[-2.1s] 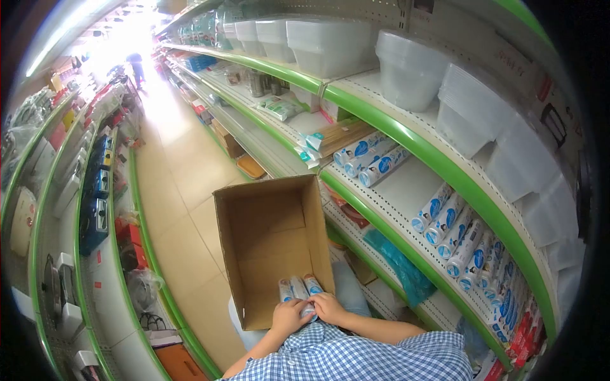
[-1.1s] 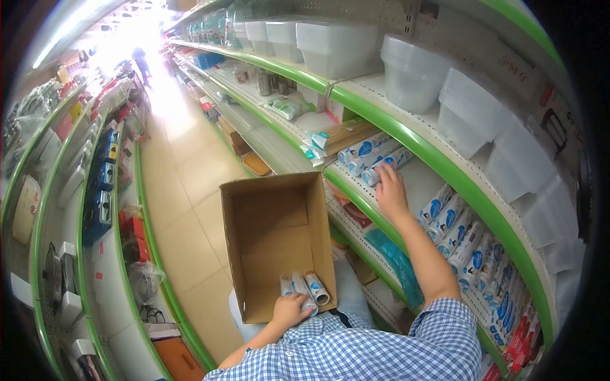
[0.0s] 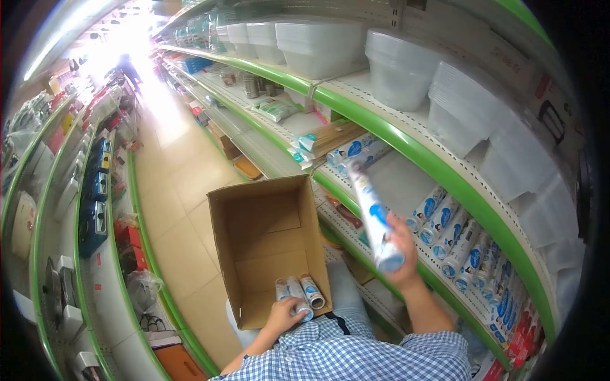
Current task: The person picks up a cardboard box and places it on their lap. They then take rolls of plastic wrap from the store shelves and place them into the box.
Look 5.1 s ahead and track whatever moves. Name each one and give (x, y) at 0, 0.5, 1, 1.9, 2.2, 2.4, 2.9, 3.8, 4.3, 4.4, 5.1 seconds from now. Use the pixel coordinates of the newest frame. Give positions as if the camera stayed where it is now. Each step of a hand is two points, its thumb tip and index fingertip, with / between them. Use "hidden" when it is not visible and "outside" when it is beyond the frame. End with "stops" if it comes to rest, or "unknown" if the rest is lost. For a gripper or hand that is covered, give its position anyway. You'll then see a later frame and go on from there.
white and blue plastic wrap roll: (374, 215) (280, 300) (275, 306) (273, 303) stops
left hand: (306, 313)/(301, 302) (254, 308)/(253, 300) (274, 304)/(270, 289) (292, 313)/(279, 286) (297, 315)/(286, 289) (299, 318)/(289, 294) (306, 325)/(299, 302) (306, 322)/(300, 299) unknown
right hand: (372, 254)/(390, 237) (292, 318)/(285, 295) (281, 318)/(269, 304) (274, 312)/(269, 310) (275, 311)/(270, 312) (276, 307)/(269, 304) (279, 300)/(270, 304) (280, 306)/(272, 300) (283, 317)/(277, 315) (284, 315)/(278, 314) (329, 201)/(326, 195)

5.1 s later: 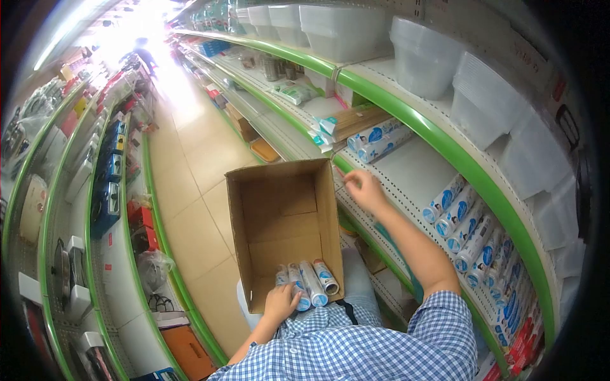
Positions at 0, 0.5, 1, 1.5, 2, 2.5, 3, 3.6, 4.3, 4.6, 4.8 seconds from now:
white and blue plastic wrap roll: (385, 145) (391, 147) (367, 212) (274, 282) (268, 289) (265, 291) (266, 289) (268, 287) (264, 292) stops
white and blue plastic wrap roll: (374, 134) (374, 134) (374, 134) (374, 134) (374, 134) (374, 134) (374, 134) (394, 148) (390, 146) (376, 188) (368, 214)
left hand: (300, 294)/(294, 282) (301, 293)/(295, 287) (294, 291)/(294, 284) (269, 290)/(265, 281) (276, 292)/(272, 282) (276, 293)/(274, 286) (282, 293)/(278, 288) stops
right hand: (348, 185)/(346, 178) (379, 169)/(374, 149) (364, 263)/(392, 240) (283, 298)/(282, 270) (280, 301)/(274, 283) (334, 200)/(332, 188) (363, 158)/(359, 138) (363, 159)/(363, 142) (373, 160)/(375, 156) (375, 229)/(383, 231) (376, 271)/(387, 272)

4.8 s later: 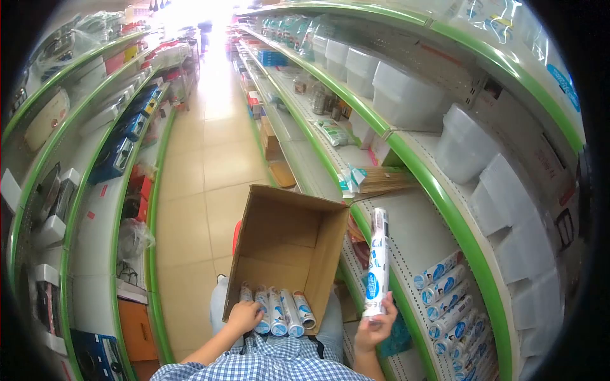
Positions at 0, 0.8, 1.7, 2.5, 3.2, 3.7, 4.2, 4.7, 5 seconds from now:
white and blue plastic wrap roll: (376, 264) (309, 304) (303, 301) (301, 301) (301, 301) (301, 301) (309, 301) (400, 235) (409, 220)
left hand: (263, 313)/(260, 308) (273, 331)/(268, 313) stops
right hand: (365, 315)/(374, 318) (303, 321)/(309, 309) (290, 322)/(293, 312) (290, 323)/(292, 312) unknown

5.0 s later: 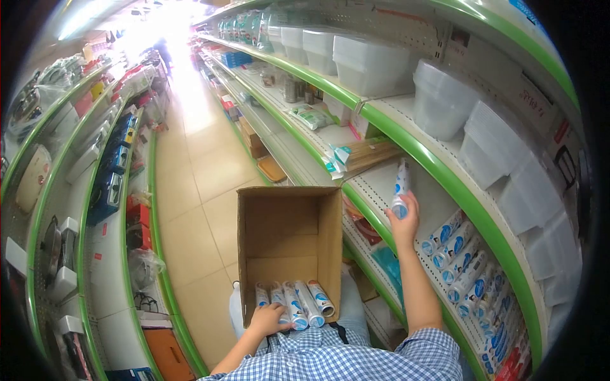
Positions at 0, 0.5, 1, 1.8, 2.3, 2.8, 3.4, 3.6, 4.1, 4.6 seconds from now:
white and blue plastic wrap roll: (278, 303) (278, 303) (278, 303) (278, 303) (278, 303) (278, 303) (278, 303) (278, 303) (284, 301) (307, 288)
white and blue plastic wrap roll: (401, 189) (380, 170) stops
white and blue plastic wrap roll: (295, 306) (295, 306) (294, 304) (306, 290) (408, 215) (399, 190) (390, 179) stops
left hand: (294, 327)/(285, 309) (294, 327)/(284, 309) (294, 326)/(285, 310) (296, 323)/(289, 311) (298, 328)/(291, 310) (295, 326)/(288, 309) (297, 326)/(289, 309) (298, 326)/(289, 308) (298, 322)/(287, 305) (282, 308)/(273, 299)
right hand: (387, 212)/(400, 198) (361, 187)/(368, 175) (304, 320)/(295, 309) (314, 299)/(318, 280) (422, 258)/(440, 235) (383, 212)/(392, 194) (369, 194)/(374, 177) (352, 220)/(356, 209) (298, 331)/(285, 312) (322, 303)/(322, 281)

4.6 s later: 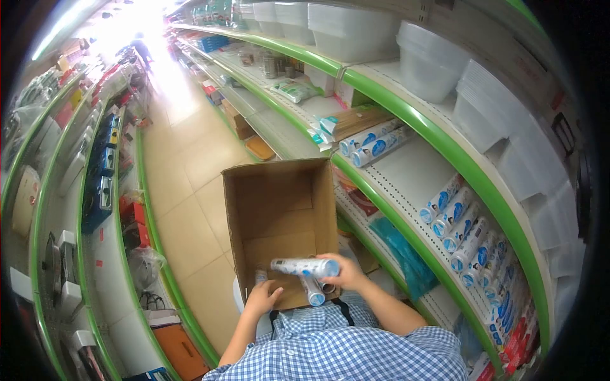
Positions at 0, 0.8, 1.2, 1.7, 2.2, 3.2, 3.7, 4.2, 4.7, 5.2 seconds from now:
white and blue plastic wrap roll: (305, 267) (426, 170) (404, 160) (396, 157) stops
white and blue plastic wrap roll: (261, 284) (261, 284) (261, 284) (265, 286) (268, 282) (269, 280) (269, 285) (286, 280) (362, 241) (422, 189)
left hand: (282, 290)/(273, 281) (284, 296)/(275, 285) (283, 298)/(275, 285) (280, 304)/(272, 286) (286, 305)/(279, 286) (289, 303)/(283, 286) (278, 297)/(272, 284) (290, 288)/(277, 271) (288, 293)/(281, 282) (296, 302)/(287, 292)
right hand: (322, 282)/(320, 258) (414, 196)/(437, 173) (387, 180)/(396, 159) (375, 176)/(378, 157) (373, 177)/(376, 161) (363, 172)/(364, 151) (337, 198)/(340, 174) (292, 299)/(281, 277) (378, 270)/(396, 242) (418, 210)/(425, 187)

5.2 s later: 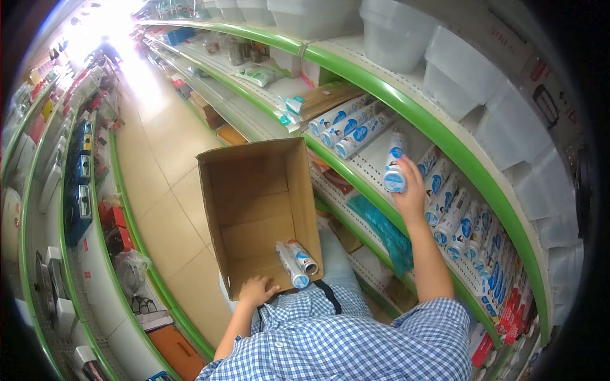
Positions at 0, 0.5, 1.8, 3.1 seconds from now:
white and blue plastic wrap roll: (396, 162) (379, 145) stops
white and blue plastic wrap roll: (292, 265) (292, 265) (291, 264) (416, 158)
left hand: (279, 288)/(270, 279) (277, 297)/(271, 279) (272, 295)/(270, 280) (330, 320)/(347, 314)
right hand: (394, 184)/(398, 160) (372, 164)/(363, 147) (294, 289)/(285, 270) (413, 184)/(426, 165)

